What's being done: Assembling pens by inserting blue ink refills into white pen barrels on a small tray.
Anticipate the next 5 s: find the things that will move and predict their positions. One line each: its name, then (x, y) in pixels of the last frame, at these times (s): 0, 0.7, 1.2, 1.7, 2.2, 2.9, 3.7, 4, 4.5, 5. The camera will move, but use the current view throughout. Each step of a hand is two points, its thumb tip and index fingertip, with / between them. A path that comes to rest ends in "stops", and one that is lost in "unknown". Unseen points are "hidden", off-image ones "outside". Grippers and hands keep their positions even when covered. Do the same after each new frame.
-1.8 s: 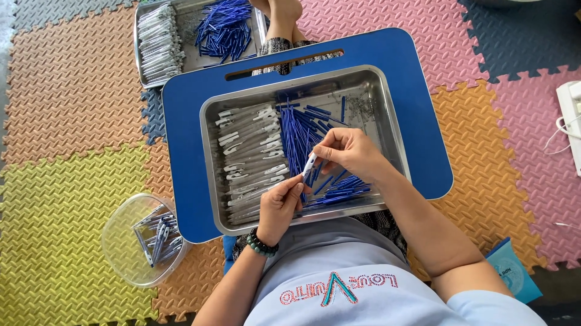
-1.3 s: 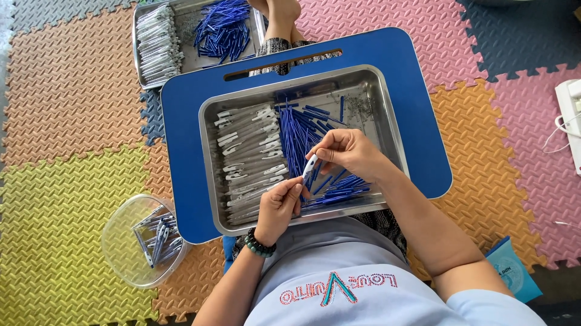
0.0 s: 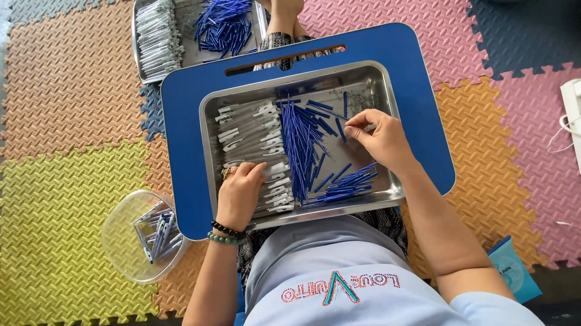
left hand: (263, 176)/(264, 165) (301, 185)/(304, 173) (290, 184)/(292, 167) (294, 185)/(297, 167) (294, 187)/(298, 170) (294, 186)/(296, 167) (295, 185)/(298, 168) (295, 186)/(300, 170) (293, 187)/(297, 171) (293, 191)/(297, 177)
right hand: (346, 130)/(347, 127) (306, 164)/(306, 156) (318, 142)/(316, 136) (314, 137)/(313, 129) (329, 120)/(323, 112) (347, 105)/(352, 98) (304, 144)/(299, 137) (308, 142)/(305, 134) (306, 146)/(302, 147) (305, 154)/(301, 156)

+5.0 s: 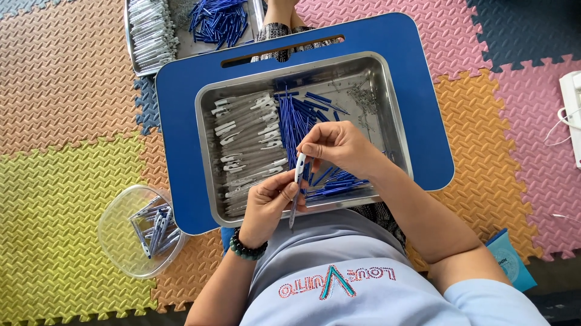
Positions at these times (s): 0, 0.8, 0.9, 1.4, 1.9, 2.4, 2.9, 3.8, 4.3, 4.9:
white pen barrel: (297, 186) (134, 216) hidden hidden hidden hidden hidden hidden hidden hidden
white pen barrel: hidden hidden hidden hidden hidden hidden (281, 125) (290, 183) stops
left hand: (293, 184)/(297, 171) (135, 226)/(127, 218) (137, 214)/(126, 208) (237, 140)/(237, 139) (250, 135)/(252, 119) (253, 133)/(251, 126) (275, 138)/(284, 120) (291, 184)/(290, 170) (296, 188)/(294, 174) (294, 187)/(296, 177)
right hand: (305, 146)/(302, 149) (330, 147)/(329, 135) (330, 151)/(330, 139) stops

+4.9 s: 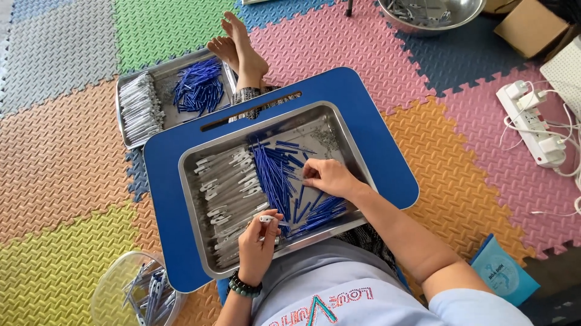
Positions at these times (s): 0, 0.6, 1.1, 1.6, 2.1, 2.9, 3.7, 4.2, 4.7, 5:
white pen barrel: (271, 220) (275, 219) (276, 219) (277, 219) (277, 219) (276, 217) (285, 217) (283, 219) (278, 211) (278, 211)
left hand: (276, 223)/(277, 213) (281, 222)/(276, 212) (288, 231)/(287, 213) (287, 231)/(285, 214) (283, 224)/(282, 213) (281, 224)/(266, 203) (286, 230)/(281, 212) (284, 225)/(277, 205) (281, 220)/(276, 204) (281, 219)/(276, 203)
right hand: (307, 185)/(306, 177) (292, 192)/(291, 185) (283, 226)/(281, 219) (284, 229)/(281, 222) (290, 170)/(295, 168) (284, 173)/(285, 169) (281, 206)/(277, 194) (280, 214)/(272, 210) (282, 216)/(273, 202) (282, 216)/(272, 200)

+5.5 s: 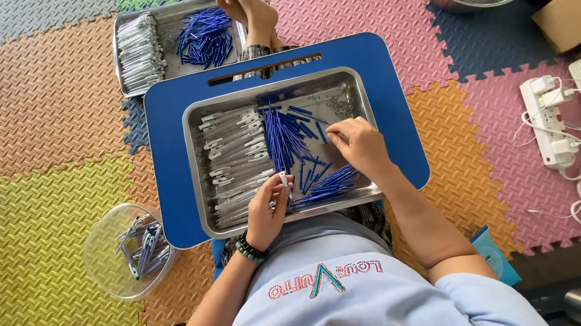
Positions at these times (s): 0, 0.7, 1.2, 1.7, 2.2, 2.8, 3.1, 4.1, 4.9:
white pen barrel: (285, 184) (286, 187) (291, 188) (291, 185) (290, 187) (300, 175) (301, 173) (297, 169) (94, 215)
short blue pen plunger: hidden hidden (287, 164) (287, 170) (286, 173) (306, 146) (309, 146) hidden hidden
left hand: (285, 188)/(283, 171) (289, 193)/(285, 177) (291, 196)/(288, 178) (292, 197)/(289, 180) (291, 197)/(290, 179) (295, 198)/(297, 185) (294, 199)/(297, 185) (286, 190)/(292, 177) (110, 226)/(103, 221)
right hand: (331, 135)/(328, 132) (327, 139)/(316, 122) (292, 173)/(283, 156) (291, 180)/(284, 161) (291, 186)/(285, 165) (306, 149)/(304, 132) (310, 147)/(309, 132) (309, 139)/(307, 144) (343, 130)/(344, 128)

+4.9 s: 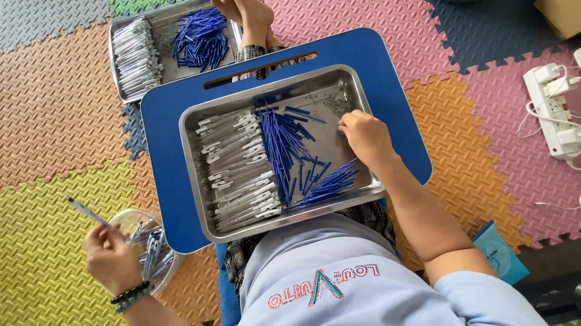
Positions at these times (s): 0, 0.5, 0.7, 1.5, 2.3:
left hand: (112, 228)/(104, 223) (161, 189)/(153, 180) (235, 182)/(236, 170) (265, 185)/(264, 179) (264, 186)/(265, 178)
right hand: (342, 127)/(343, 125) (341, 128)/(343, 126) (338, 127)/(340, 124) (333, 130)/(329, 124) (333, 131)/(329, 128)

